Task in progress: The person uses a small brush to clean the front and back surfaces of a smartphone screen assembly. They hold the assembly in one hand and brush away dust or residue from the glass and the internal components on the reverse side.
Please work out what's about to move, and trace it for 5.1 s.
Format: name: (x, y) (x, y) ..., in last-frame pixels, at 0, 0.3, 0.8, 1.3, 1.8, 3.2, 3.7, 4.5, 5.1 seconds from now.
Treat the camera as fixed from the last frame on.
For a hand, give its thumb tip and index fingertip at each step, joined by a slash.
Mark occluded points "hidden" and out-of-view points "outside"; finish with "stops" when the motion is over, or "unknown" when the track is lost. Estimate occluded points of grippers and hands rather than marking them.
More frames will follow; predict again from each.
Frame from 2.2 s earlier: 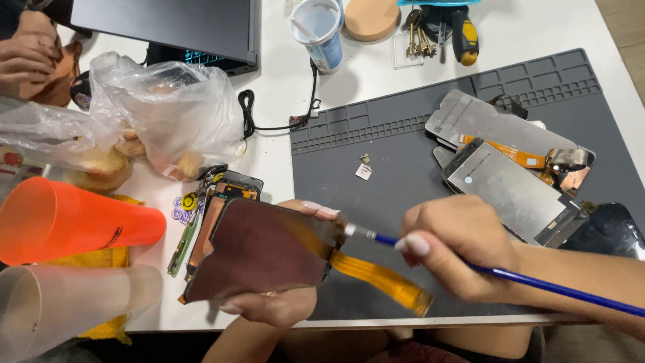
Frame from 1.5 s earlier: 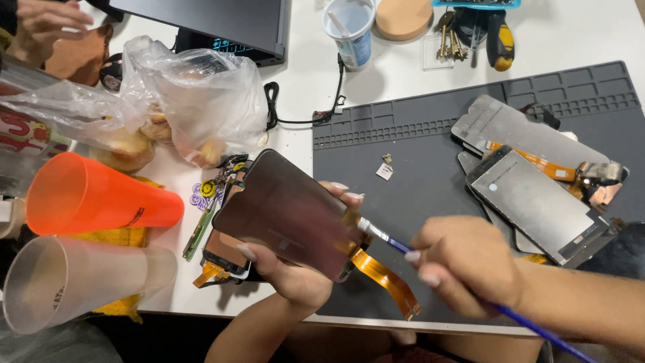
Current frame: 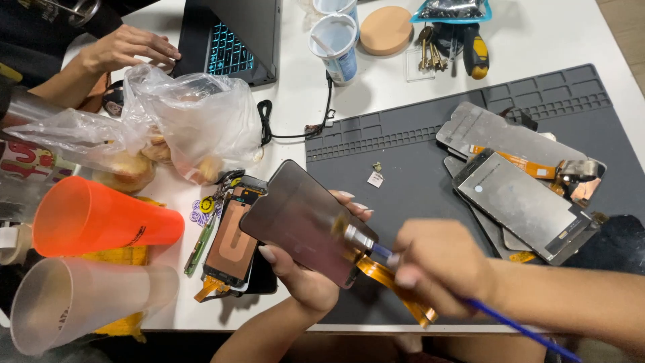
phone screen assembly with orange flex cable: (307, 224) (320, 226) (339, 228) (355, 229) (377, 233) (330, 224) (321, 221) (325, 226) (327, 225)
small blue-handled brush: (459, 294) (449, 314) (451, 312) (476, 301) (486, 283) (501, 315) (490, 312) (491, 313) (496, 288)
left hand: (263, 253)/(336, 201) (274, 250)/(351, 207) (297, 242)/(377, 212) (315, 237)/(394, 220) (333, 232)/(404, 205) (281, 207)/(369, 210) (273, 206)/(357, 203) (279, 221)/(371, 222) (280, 215)/(365, 208)
right hand: (406, 277)/(403, 275) (398, 311)/(395, 301) (408, 307)/(412, 299) (423, 288)/(416, 283) (437, 273)/(424, 262) (432, 327)/(467, 306) (427, 318)/(442, 307) (408, 315)/(426, 299) (429, 275)/(438, 267)

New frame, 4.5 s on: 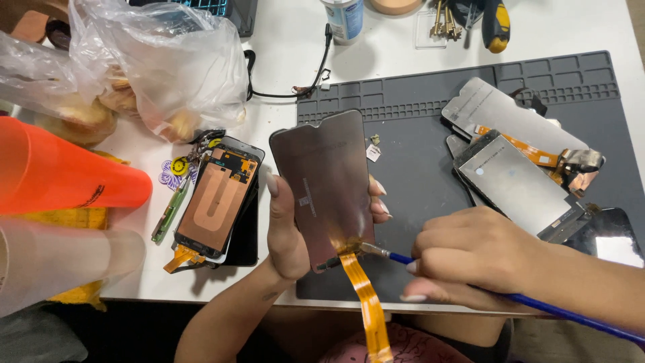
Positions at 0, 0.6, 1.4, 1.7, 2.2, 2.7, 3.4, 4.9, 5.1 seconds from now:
phone screen assembly with orange flex cable: (322, 190) (323, 189) (339, 197) (348, 206) (366, 214) (369, 204) (340, 187) (309, 180) (305, 177)
small blue-handled brush: (499, 291) (508, 266) (515, 272) (534, 267) (543, 255) (471, 323) (431, 326) (433, 300) (433, 299)
left hand: (270, 180)/(373, 189) (270, 174)/(367, 173) (287, 189)/(385, 183) (298, 192)/(394, 192) (317, 195)/(402, 191) (323, 186)/(399, 204) (294, 161)/(375, 179) (265, 169)/(341, 161) (257, 158)/(339, 159)
right hand: (410, 290)/(427, 274) (436, 249)/(444, 241) (439, 260)/(444, 251) (474, 236)/(452, 229) (482, 220)/(467, 214) (389, 325)/(404, 303) (383, 328)/(392, 310) (385, 271)/(432, 280) (398, 293)/(429, 288)

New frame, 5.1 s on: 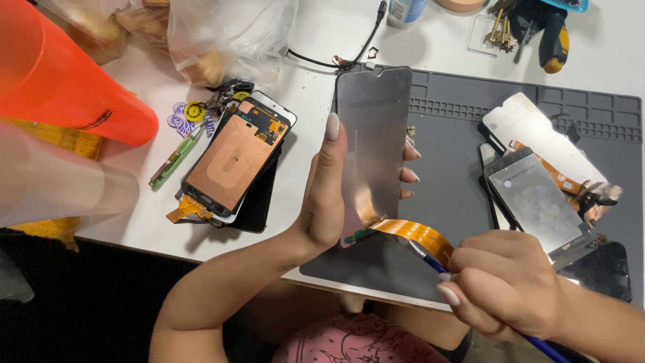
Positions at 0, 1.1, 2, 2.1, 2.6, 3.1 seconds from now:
phone screen assembly with orange flex cable: (371, 153) (430, 205) (354, 142) (356, 143) (355, 149) (395, 186)
small blue-handled brush: (484, 300) (537, 303) (568, 292) (553, 300) (545, 293) (561, 245)
left hand: (331, 121)/(405, 143) (392, 263)/(429, 165) (302, 109)/(394, 120) (305, 107)/(398, 124) (309, 104)/(391, 121) (369, 127)/(437, 168)
right hand: (449, 289)/(476, 289) (453, 268)/(442, 274) (489, 260)/(480, 268) (482, 268)/(467, 266) (501, 269)/(478, 274) (499, 203)/(482, 215)

